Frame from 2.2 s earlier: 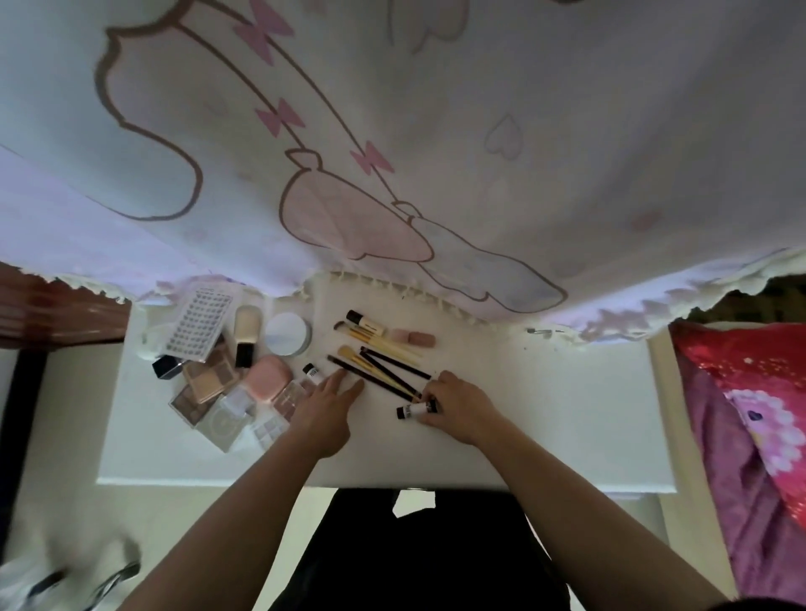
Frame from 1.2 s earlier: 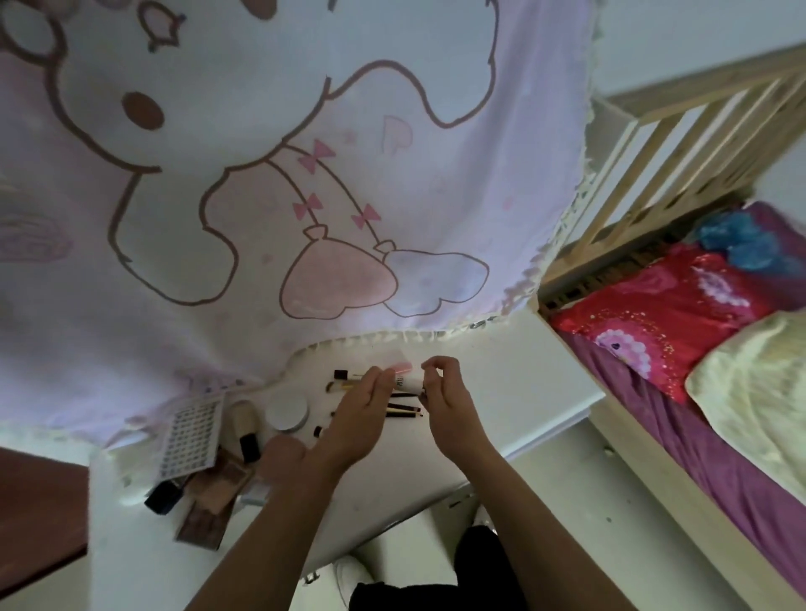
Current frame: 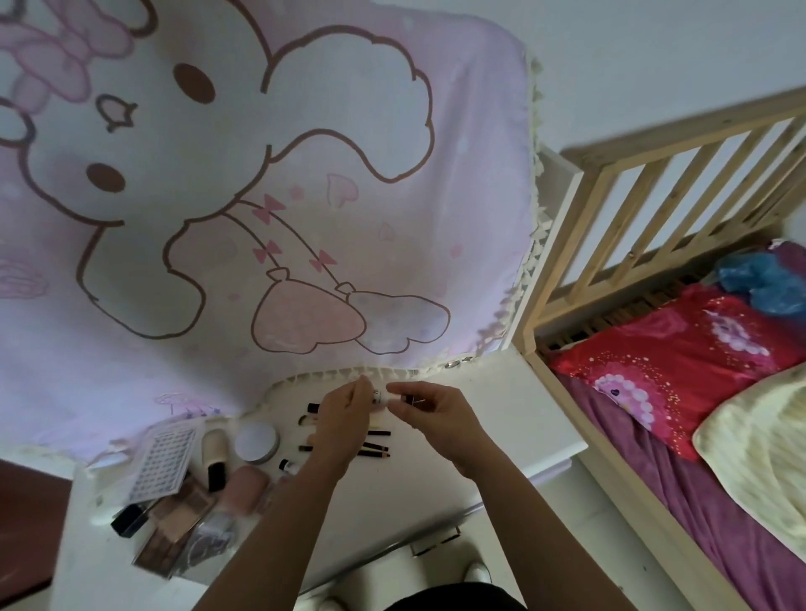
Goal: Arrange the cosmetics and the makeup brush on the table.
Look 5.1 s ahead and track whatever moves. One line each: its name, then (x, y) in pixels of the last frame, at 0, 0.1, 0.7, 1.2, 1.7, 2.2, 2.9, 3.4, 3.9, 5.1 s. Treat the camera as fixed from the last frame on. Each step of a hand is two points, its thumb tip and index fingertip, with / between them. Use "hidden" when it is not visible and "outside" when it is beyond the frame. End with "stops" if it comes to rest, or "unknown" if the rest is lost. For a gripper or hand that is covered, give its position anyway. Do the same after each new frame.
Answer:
white lip gloss tube: (393, 398) (390, 397) (463, 375) (514, 385) (500, 372) (493, 373) stops
black and white lip gloss applicator cap: (377, 397) (376, 394) (393, 371) (458, 404) (480, 383) stops
translucent pink lipstick cap: (355, 407) (355, 407) (355, 407) (355, 407) (355, 407) (355, 407) (355, 407) (348, 402) (335, 397) hidden
left hand: (363, 377)/(367, 407) (365, 376)/(374, 406) (387, 367)/(394, 384) (461, 412)/(460, 405) (484, 385)/(478, 379) (480, 384)/(472, 375) (339, 423)/(342, 412) (338, 388)/(346, 400) (329, 389)/(321, 399) (203, 473)/(211, 491)
right hand: (390, 400)/(388, 386) (394, 391)/(394, 376) (458, 375)/(458, 372) (509, 388)/(510, 390) (496, 378)/(498, 370) (493, 380)/(495, 369) (385, 408)/(387, 389) (364, 406)/(364, 412) (377, 385)/(381, 393) (265, 564)/(280, 524)

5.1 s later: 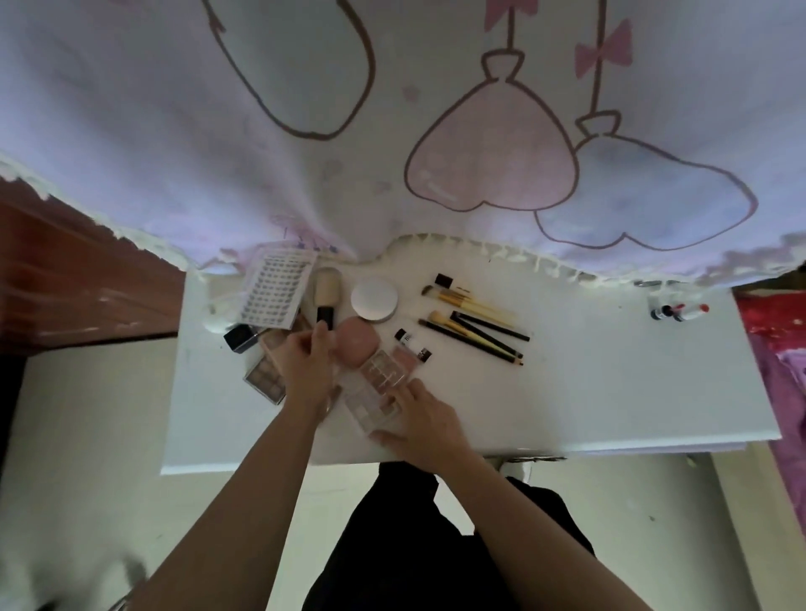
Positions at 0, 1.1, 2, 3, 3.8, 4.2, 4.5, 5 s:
pink lipstick: hidden (39, 515) (39, 515) (39, 515) outside outside outside outside
translucent pink lipstick cap: hidden (59, 589) outside (14, 572) outside outside outside outside
left hand: (320, 322)/(325, 342) (23, 590)/(49, 589) outside (3, 574)/(8, 578) outside outside outside outside
right hand: (373, 432)/(389, 395) (198, 498)/(208, 457) outside (12, 541)/outside outside outside outside outside

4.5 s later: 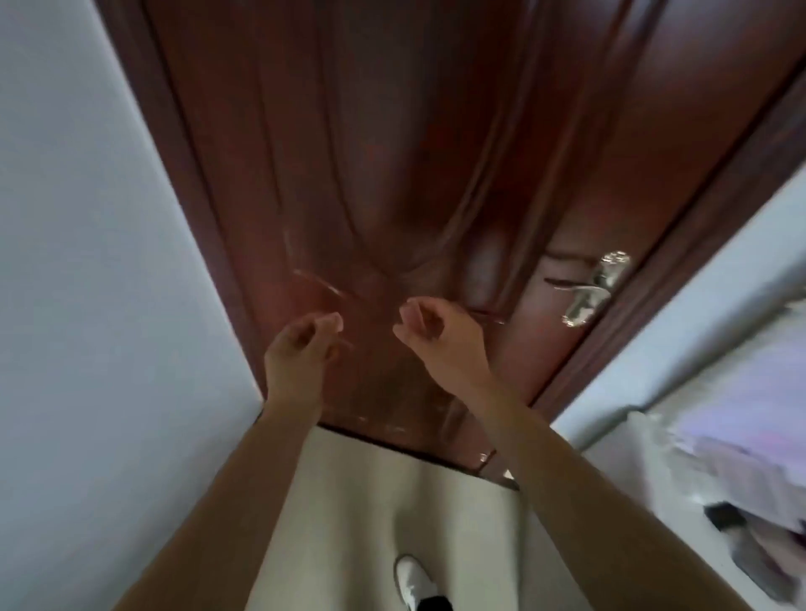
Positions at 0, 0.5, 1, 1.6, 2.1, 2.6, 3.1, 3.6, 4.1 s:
pink lipstick: (412, 316) outside outside outside outside outside stops
translucent pink lipstick cap: (335, 322) outside outside outside outside outside stops
left hand: (340, 320)/(339, 324) outside outside outside outside outside outside outside outside
right hand: (394, 330)/(405, 307) outside outside outside outside outside outside outside outside

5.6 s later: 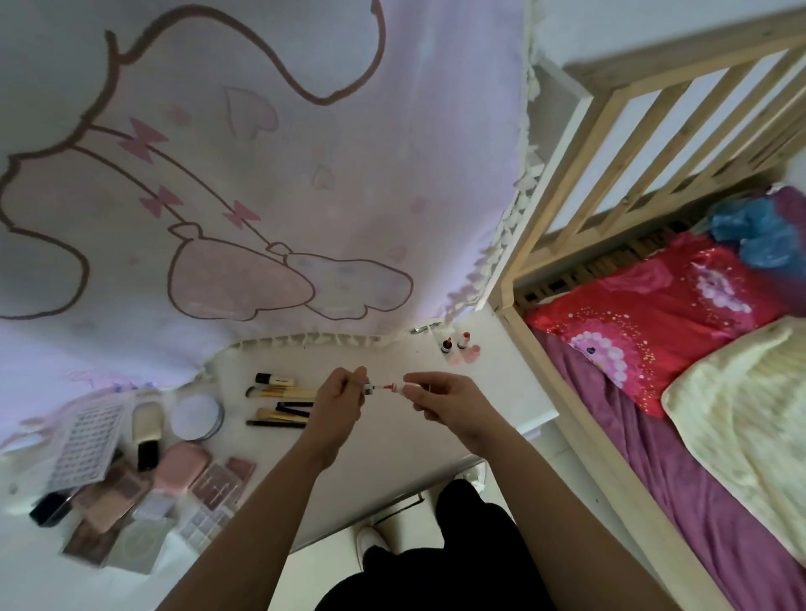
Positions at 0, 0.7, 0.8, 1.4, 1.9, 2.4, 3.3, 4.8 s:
white lip gloss tube: (408, 389) (494, 375) (491, 374) (491, 372) (480, 365) stops
black and white lip gloss applicator cap: (369, 388) (444, 385) (451, 384) (464, 376) stops
cream lip gloss tube: (283, 380) (283, 380) (283, 380) (283, 380) (283, 380) (283, 380) (302, 391) (374, 375)
black lip gloss applicator cap: (262, 378) (262, 378) (262, 378) (262, 378) (262, 378) (262, 378) (281, 388) (355, 378)
left hand: (363, 368)/(363, 390) (451, 394)/(447, 389) (457, 393)/(450, 387) (467, 383)/(463, 376) (446, 389)/(440, 381) (324, 419)/(315, 407) (251, 411)/(262, 421) (349, 358)/(356, 378)
right hand: (403, 388)/(403, 379) (495, 380)/(494, 383) (494, 385)/(496, 386) (481, 377)/(483, 369) (498, 387)/(499, 375) (385, 387)/(382, 374) (309, 386)/(312, 388) (386, 350)/(386, 349)

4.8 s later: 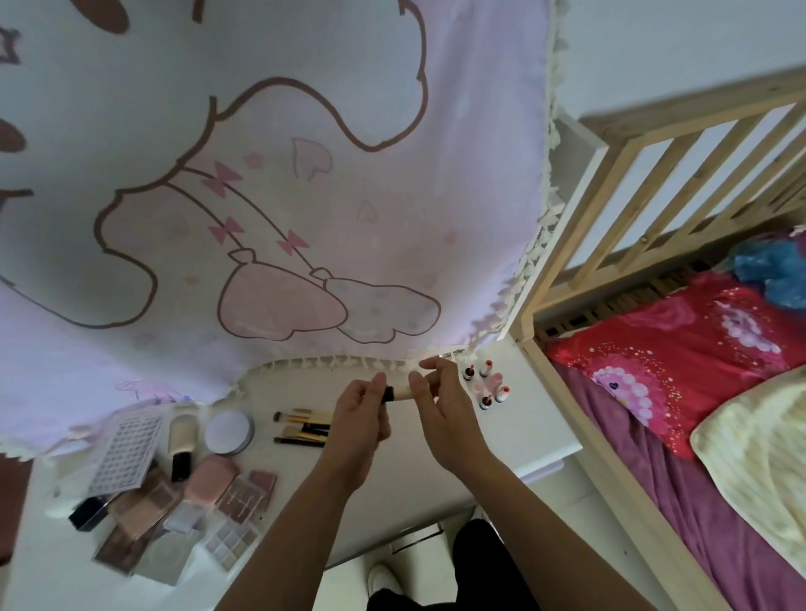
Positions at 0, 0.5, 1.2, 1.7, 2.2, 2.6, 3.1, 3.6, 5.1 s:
cream lip gloss tube: (404, 393) (409, 392) (456, 376) (522, 398) (527, 404) (524, 413) (514, 407) stops
black lip gloss applicator cap: (387, 394) (389, 392) (381, 379) (467, 412) (494, 428) (496, 422) stops
round silver jar lid: (228, 431) (228, 431) (228, 431) (228, 431) (228, 431) (228, 431) (228, 431) (228, 431) (246, 436)
left hand: (382, 376)/(388, 394) (383, 373)/(389, 393) (375, 369)/(383, 380) (470, 413)/(471, 413) (499, 432)/(492, 428) (500, 428)/(492, 419) (485, 434)/(478, 421) (347, 426)/(349, 419) (194, 448)/(210, 454)
right hand: (417, 369)/(417, 369) (409, 390)/(402, 387) (462, 382)/(463, 373) (519, 406)/(517, 402) (523, 410)/(528, 409) (523, 415)/(521, 409) (528, 422)/(526, 399) (443, 424)/(449, 396) (234, 457)/(255, 413)

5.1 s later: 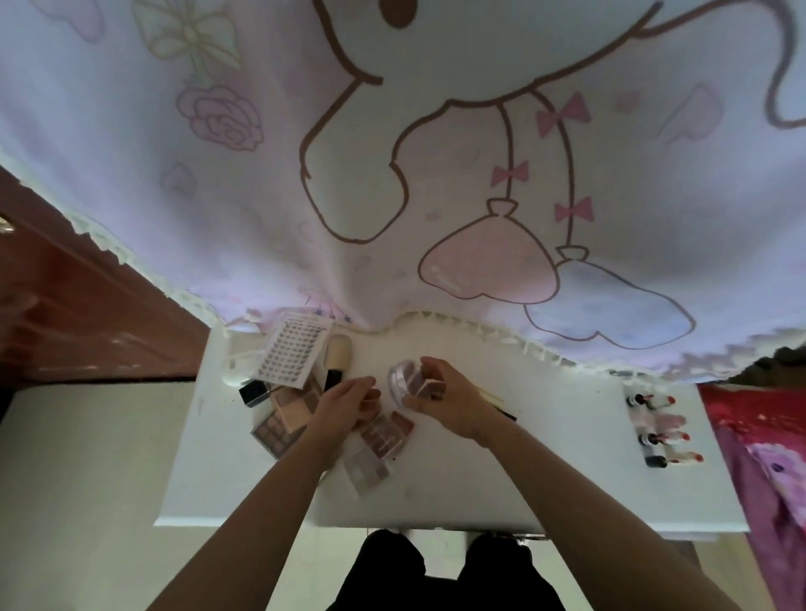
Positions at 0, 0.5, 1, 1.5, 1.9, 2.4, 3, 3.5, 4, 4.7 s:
round powder jar: (399, 385) (433, 384) (444, 389) (449, 381) (456, 384) (460, 387) (472, 386) (474, 390) (475, 409) (531, 427)
round silver jar lid: (412, 383) (448, 386) (467, 390) (469, 384) (475, 385) (480, 390) (493, 388) (537, 426) (516, 473) (572, 497)
left hand: (370, 379)/(378, 389) (441, 361)/(454, 382) (456, 369)/(465, 376) (459, 362)/(470, 366) (465, 365)/(476, 366) (466, 366)/(476, 370) (479, 364)/(488, 370) (473, 373)/(475, 377) (475, 392)/(480, 398) (528, 402)/(538, 412)
right hand: (404, 403)/(421, 363) (445, 404)/(460, 356) (452, 415)/(460, 360) (459, 415)/(469, 350) (465, 393)/(480, 354) (469, 407)/(477, 358) (481, 392)/(491, 357) (521, 445)/(535, 398) (513, 497)/(514, 453) (530, 447)/(548, 391)

